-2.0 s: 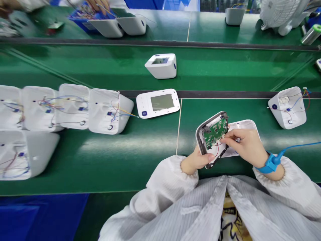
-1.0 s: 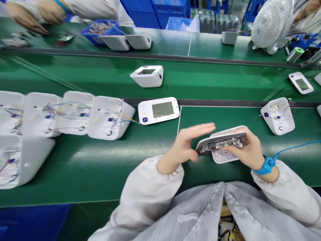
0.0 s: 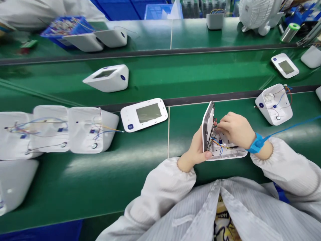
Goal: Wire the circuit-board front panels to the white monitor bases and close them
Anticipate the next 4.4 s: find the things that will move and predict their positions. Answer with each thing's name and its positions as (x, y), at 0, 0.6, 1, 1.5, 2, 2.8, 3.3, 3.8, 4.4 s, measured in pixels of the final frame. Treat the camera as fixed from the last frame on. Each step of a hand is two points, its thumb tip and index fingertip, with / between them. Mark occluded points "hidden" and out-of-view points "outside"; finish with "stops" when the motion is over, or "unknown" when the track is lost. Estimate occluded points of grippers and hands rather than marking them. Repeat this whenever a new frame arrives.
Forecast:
white front panel with screen and circuit board: (208, 127) (211, 126) (212, 126) (218, 131) (220, 131) (232, 145) (228, 137) (215, 140) (215, 142)
white monitor base with wires: (226, 145) (226, 145) (226, 145) (226, 145) (226, 145) (226, 145) (235, 154) (219, 149) (217, 151)
left hand: (211, 156)/(214, 124) (209, 153)/(216, 126) (212, 153)/(217, 124) (217, 159)/(218, 122) (219, 161)/(218, 122) (223, 167)/(229, 135) (234, 158)/(216, 127) (217, 114)/(207, 100) (225, 116)/(211, 100)
right hand: (218, 127)/(218, 130) (218, 127)/(219, 133) (217, 126)/(220, 131) (221, 141)/(219, 142) (220, 139)/(221, 141) (247, 123)/(239, 127) (234, 147)/(236, 130) (228, 141)/(225, 124) (232, 116)/(235, 124)

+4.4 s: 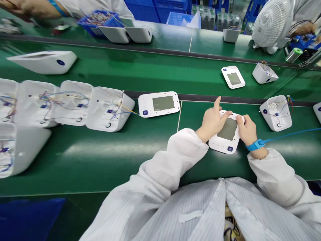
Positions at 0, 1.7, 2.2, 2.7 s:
white front panel with screen and circuit board: (226, 132) (174, 57) (153, 62) (153, 62)
white monitor base with wires: (227, 141) (178, 70) (162, 68) (162, 68)
white front panel with screen and circuit board: (233, 77) (233, 77) (200, 66) (211, 57)
white monitor base with wires: (264, 73) hidden (232, 95) (229, 139)
left hand: (233, 115)/(221, 100) (185, 73)/(164, 58) (215, 76)/(195, 69) (209, 72)/(211, 65)

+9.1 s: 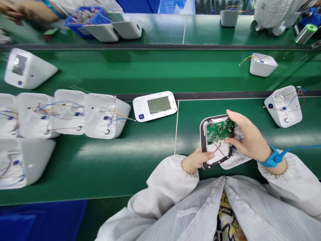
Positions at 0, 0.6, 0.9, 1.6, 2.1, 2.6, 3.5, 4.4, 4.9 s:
white front panel with screen and circuit board: (217, 140) (228, 138) (224, 137) (210, 130) (217, 128) (221, 129) (226, 133) stops
right hand: (224, 138)/(226, 116) (229, 149)/(228, 138) (216, 158)/(208, 157) (225, 128)/(226, 133) (221, 131)/(226, 135) (225, 128)/(227, 134) (229, 142)/(229, 142) (232, 136)/(228, 142) (227, 141)/(226, 145)

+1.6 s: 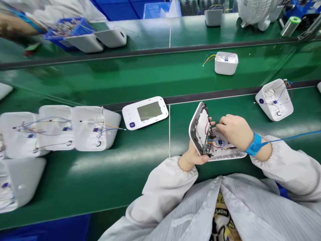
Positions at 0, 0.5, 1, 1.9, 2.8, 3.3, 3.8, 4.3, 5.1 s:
white front panel with screen and circuit board: (201, 131) (209, 127) (216, 127) (216, 133) (219, 133) (220, 133) (230, 134) (240, 142) (234, 136)
white monitor base with wires: (225, 145) (225, 145) (225, 145) (225, 145) (225, 145) (225, 145) (225, 145) (225, 145) (234, 149)
left hand: (208, 163)/(209, 122) (207, 160)/(211, 125) (214, 161)/(216, 123) (215, 164)/(217, 123) (216, 164)/(217, 123) (216, 164)/(217, 124) (220, 162)/(215, 125) (223, 160)/(229, 132) (234, 159)/(219, 125)
right hand: (218, 127)/(220, 132) (215, 130)/(220, 134) (217, 127)/(220, 133) (222, 140)/(222, 140) (225, 135)/(222, 141) (221, 140)/(220, 144) (223, 134)/(226, 141) (232, 136)/(226, 137) (237, 151)/(241, 132)

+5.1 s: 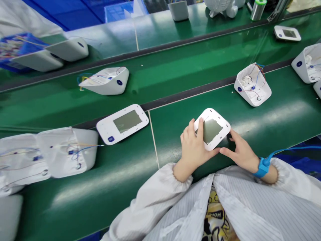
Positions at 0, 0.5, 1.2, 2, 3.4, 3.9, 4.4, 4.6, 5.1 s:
white front panel with screen and circuit board: (211, 130) (200, 136) (202, 130) (199, 139) (119, 61) stops
white monitor base with wires: (218, 142) (208, 141) (210, 136) (209, 142) (143, 58) stops
white monitor base with wires: (107, 81) (107, 81) (107, 81) (107, 81) hidden (53, 62) (213, 139) stops
white front panel with screen and circuit board: (287, 33) (287, 33) (287, 33) (287, 33) hidden hidden hidden (196, 88) (100, 167)
left hand: (221, 152)/(200, 122) (193, 109)/(185, 96) (214, 117)/(193, 97) (215, 143)/(197, 118) unknown
right hand: (221, 144)/(223, 124) (215, 136)/(212, 118) (215, 108)/(225, 119) (187, 138)/(174, 114) (218, 52)/(223, 41) unknown

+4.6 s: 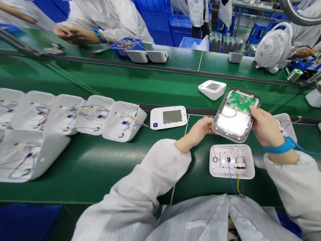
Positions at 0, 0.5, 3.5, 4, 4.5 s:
white front panel with screen and circuit board: (236, 115) (153, 152) (210, 145) (211, 149) (211, 146)
left hand: (211, 118)/(221, 128) (146, 150)/(175, 128) unknown
right hand: (250, 107)/(243, 112) (206, 147)/(213, 151) (215, 154)/(215, 158) (215, 151)/(204, 145) (237, 195)/(236, 188)

